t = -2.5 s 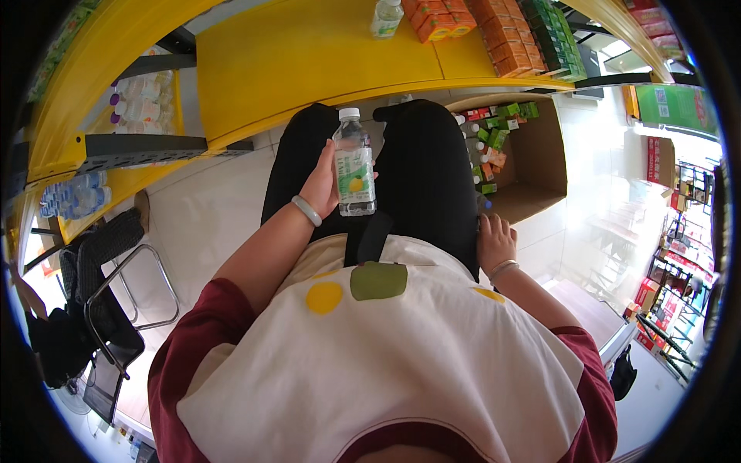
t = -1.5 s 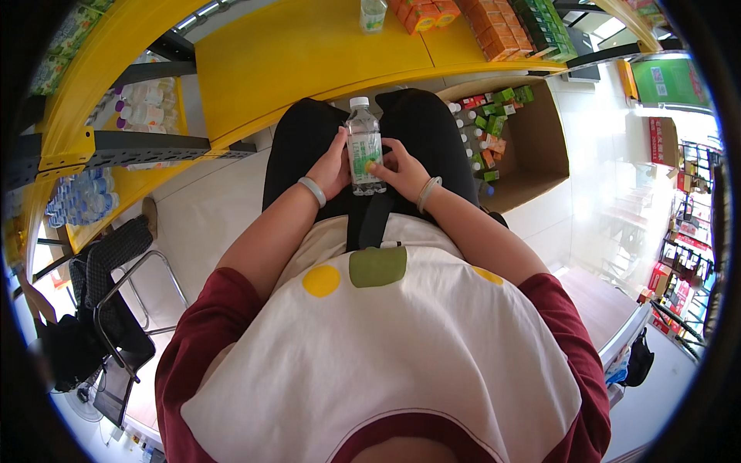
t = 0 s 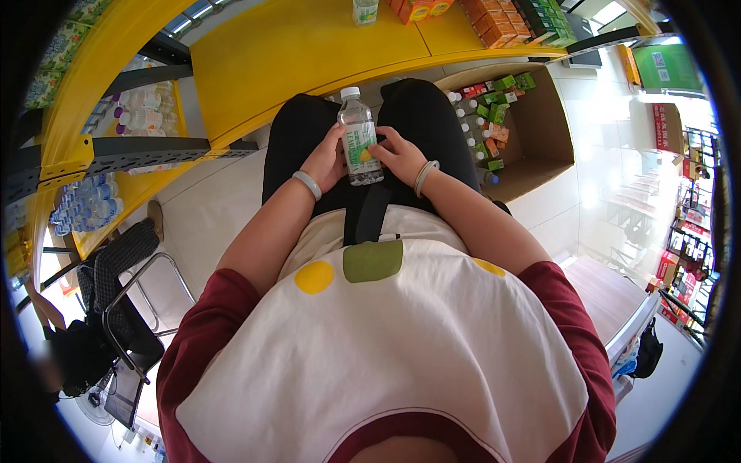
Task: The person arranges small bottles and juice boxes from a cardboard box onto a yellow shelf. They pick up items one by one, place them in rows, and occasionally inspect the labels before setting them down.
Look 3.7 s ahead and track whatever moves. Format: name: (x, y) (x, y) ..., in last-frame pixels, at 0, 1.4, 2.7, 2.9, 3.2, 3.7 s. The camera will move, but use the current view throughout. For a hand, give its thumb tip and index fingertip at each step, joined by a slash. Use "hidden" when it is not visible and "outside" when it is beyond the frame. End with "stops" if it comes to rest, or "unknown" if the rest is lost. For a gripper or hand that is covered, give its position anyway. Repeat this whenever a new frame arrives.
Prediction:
left hand: (340, 126)/(358, 119) (358, 137)/(353, 115) (352, 131)/(355, 126) stops
right hand: (369, 149)/(373, 134) (381, 133)/(376, 126) stops

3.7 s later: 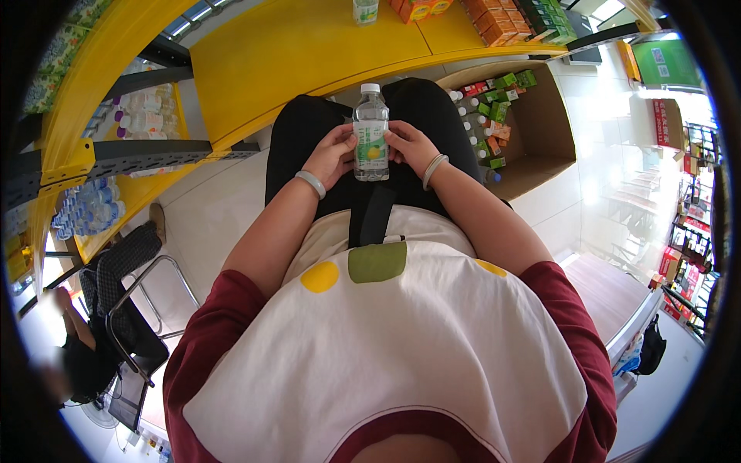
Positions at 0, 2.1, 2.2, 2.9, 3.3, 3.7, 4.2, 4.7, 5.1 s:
clear bottle with green lemon label: (372, 134) (365, 124) (365, 123) (355, 102) (359, 73) (364, 61) (372, 40) (375, 28) (376, 21)
left hand: (355, 134)/(359, 127) (359, 128)/(353, 118) (359, 127)/(352, 117) (353, 107)/(332, 90) (356, 81)/(338, 61) (360, 69)/(342, 49) (371, 53)/(351, 31) (370, 42)/(358, 20) (372, 32)/(356, 13)
right hand: (384, 134)/(380, 129) (368, 132)/(373, 119) (367, 131)/(373, 118) (356, 118)/(361, 98) (362, 97)/(366, 74) (359, 88)/(369, 83) (358, 81)/(351, 71) (358, 59)/(374, 47) (356, 50)/(372, 39)

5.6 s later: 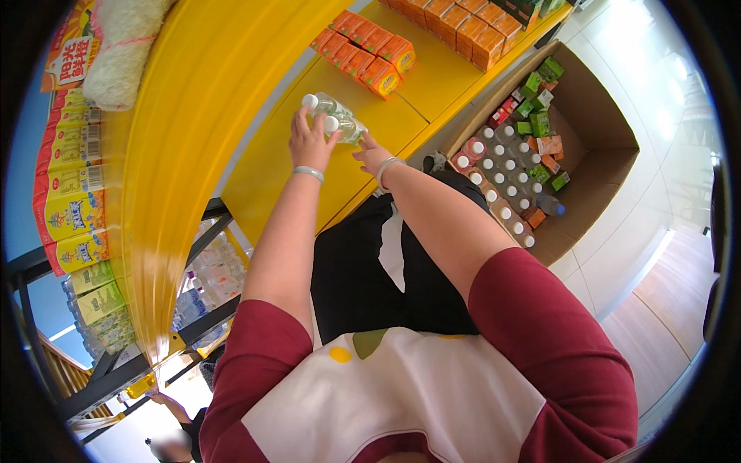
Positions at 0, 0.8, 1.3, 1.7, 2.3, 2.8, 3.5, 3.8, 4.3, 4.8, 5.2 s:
clear bottle with green lemon label: (345, 127) (330, 113) (321, 99) (311, 92) stops
clear bottle with green lemon label: (325, 109) (317, 96) (308, 84) (304, 80) (300, 76) stops
clear bottle with green lemon label: (474, 149) (474, 149) (474, 149) (474, 149) (474, 149) (474, 149) (474, 149) (474, 151) (474, 149) (449, 147) (393, 205)
left hand: (337, 132)/(324, 116) (323, 117)/(310, 103) (315, 104)/(300, 89) (308, 96)/(293, 80) (308, 96)/(293, 80) (364, 102)/(361, 86) (464, 150)/(465, 144) (462, 156)/(467, 148) (462, 152)/(465, 142) (443, 166)/(445, 133) (399, 216)/(381, 173)
right hand: (350, 154)/(363, 132) (332, 131)/(337, 121) (322, 117)/(333, 105) (314, 116)/(323, 98) (320, 118)/(326, 97) (375, 131)/(369, 118) (476, 155)/(476, 147) (471, 156)/(472, 143) (474, 151)/(473, 138) (456, 153)/(461, 136) (388, 202)/(395, 174)

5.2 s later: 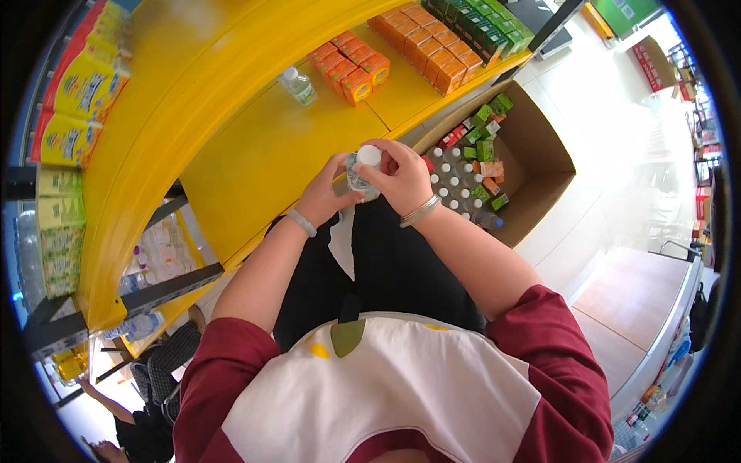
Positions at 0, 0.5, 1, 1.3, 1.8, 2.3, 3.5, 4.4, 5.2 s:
clear bottle with green lemon label: (364, 175) (336, 246) (336, 257) (338, 252) stops
left hand: (362, 195)/(351, 157) (331, 247)/(327, 235) (323, 259)/(328, 250) (320, 256)/(330, 245) stops
right hand: (361, 169)/(369, 148) (338, 238)/(343, 211) (344, 264)/(346, 242) (349, 256)/(349, 236) (349, 254)/(348, 234) (346, 254)/(345, 234) (347, 251)/(348, 233) (348, 247)/(343, 232) (351, 245)/(341, 232)

